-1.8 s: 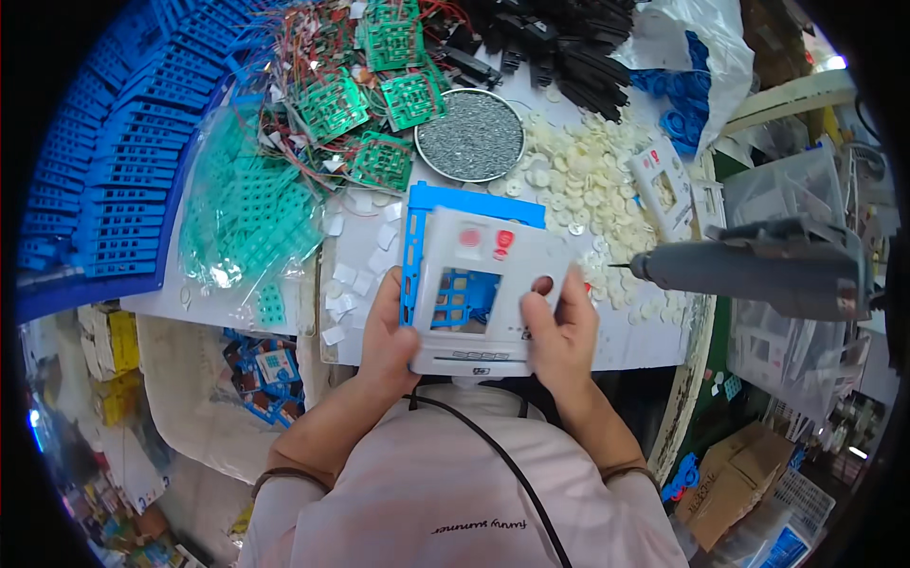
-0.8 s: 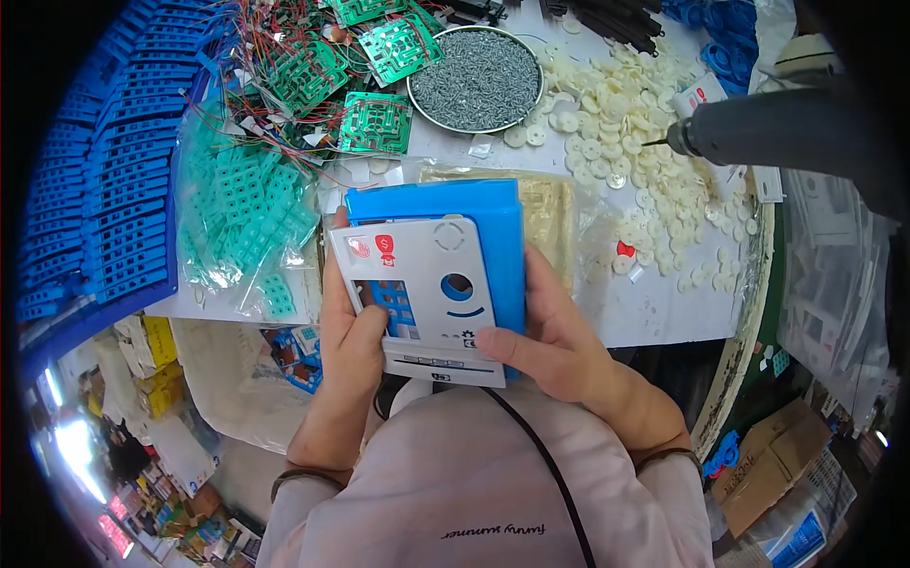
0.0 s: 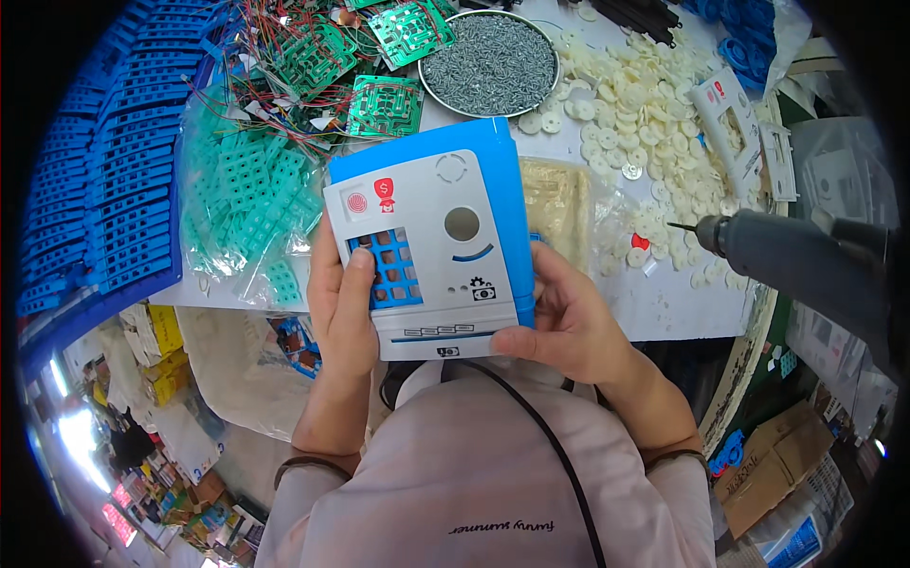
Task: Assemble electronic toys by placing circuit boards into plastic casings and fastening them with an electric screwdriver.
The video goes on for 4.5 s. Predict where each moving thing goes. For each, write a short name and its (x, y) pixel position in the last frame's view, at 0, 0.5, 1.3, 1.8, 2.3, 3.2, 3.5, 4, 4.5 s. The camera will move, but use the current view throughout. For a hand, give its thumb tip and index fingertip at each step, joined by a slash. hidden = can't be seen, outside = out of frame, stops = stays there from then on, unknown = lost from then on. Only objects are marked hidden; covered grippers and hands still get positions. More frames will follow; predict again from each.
blue plastic toy casing: (438, 230) (437, 226) (434, 226) (419, 216) (467, 227) (473, 218) (492, 236) (488, 308) (514, 229)
white printed faceplate: (421, 258) (404, 260) (388, 264) (406, 252) (469, 254) (478, 256) (483, 288) hidden hidden
left hand: (359, 251)/(346, 194) (337, 255)/(334, 202) (420, 301)/(275, 203) (313, 251)/(310, 206) (325, 202)/(391, 193) (338, 200)/(390, 193) (356, 260)/(394, 243) (371, 235)/(431, 186) (442, 267)/(416, 183)
right hand: (490, 356)/(478, 244) (499, 371)/(471, 263) (486, 371)/(473, 260) (506, 338)/(494, 250) (543, 335)/(542, 258) (559, 321)/(556, 240) (565, 252)/(564, 192) (570, 355)/(574, 358) (565, 279)/(610, 173)

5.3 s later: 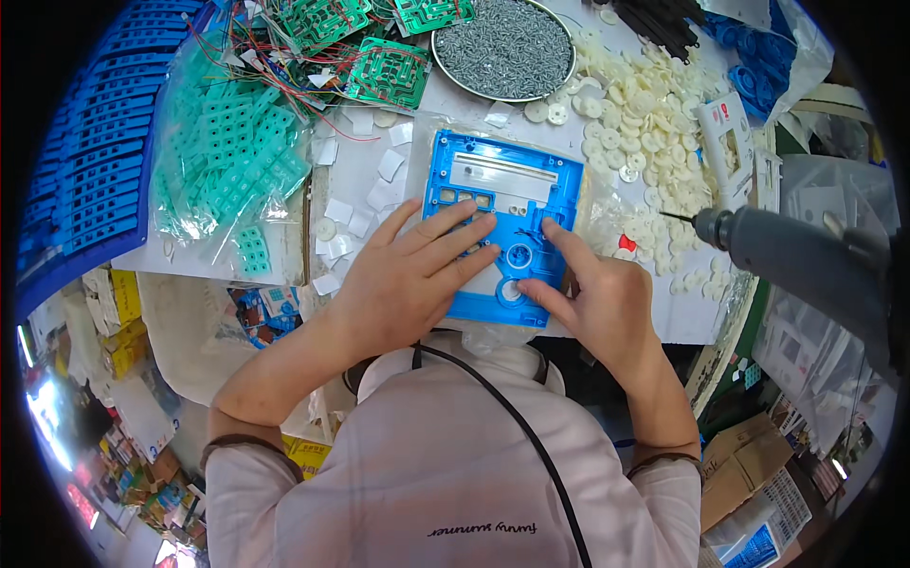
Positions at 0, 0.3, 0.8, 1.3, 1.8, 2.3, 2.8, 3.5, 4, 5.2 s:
small white plastic disc: hidden hidden hidden hidden hidden (520, 279) (526, 275) (520, 251) stops
gray electric screwdriver: (803, 263) (803, 263) (803, 263) (803, 263) (803, 263) (803, 263) (803, 263) (803, 263) (803, 263) (736, 380)
left hand: (441, 289)/(492, 251) (451, 294)/(494, 251) (453, 282)/(484, 245) (474, 222)/(503, 201) (483, 233)/(505, 221) (520, 251)/(510, 289) (498, 295)/(494, 287) (491, 284)/(517, 263) (514, 135)/(512, 124) (531, 300)/(547, 287)
right hand: (526, 289)/(548, 226) (533, 284)/(553, 226) (558, 123)/(566, 104) (587, 130)/(586, 120) (586, 130)/(589, 115) (536, 285)/(542, 276) (536, 279)/(551, 282) (539, 245)/(558, 238) (810, 446)/(835, 402) (688, 425)/(757, 351)

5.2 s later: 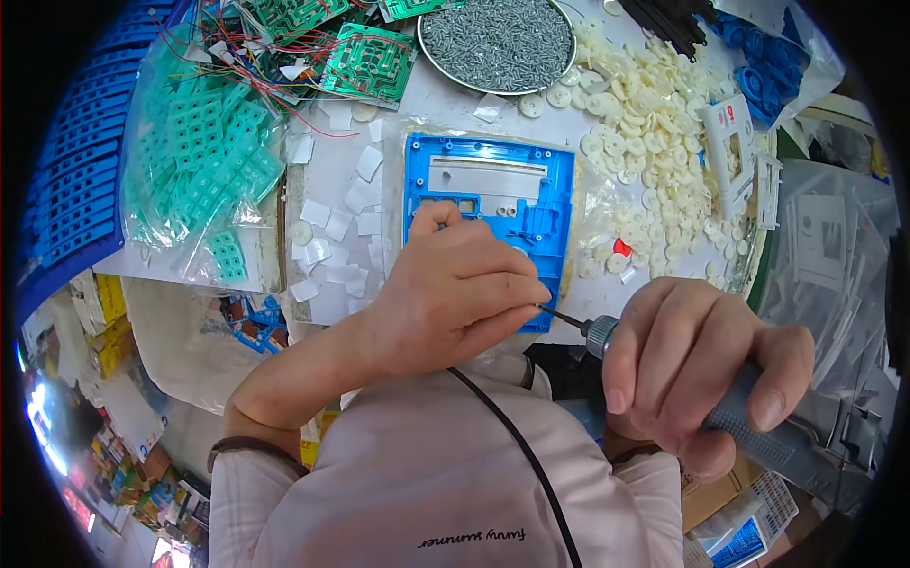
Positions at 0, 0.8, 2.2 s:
gray electric screwdriver: (732, 405) (717, 375) (827, 236)
left hand: (521, 312)/(540, 300) (490, 320)/(511, 276) (355, 100)/(366, 73)
right hand: (686, 478)/(767, 413) (611, 386)/(674, 300) (792, 209)/(824, 147)

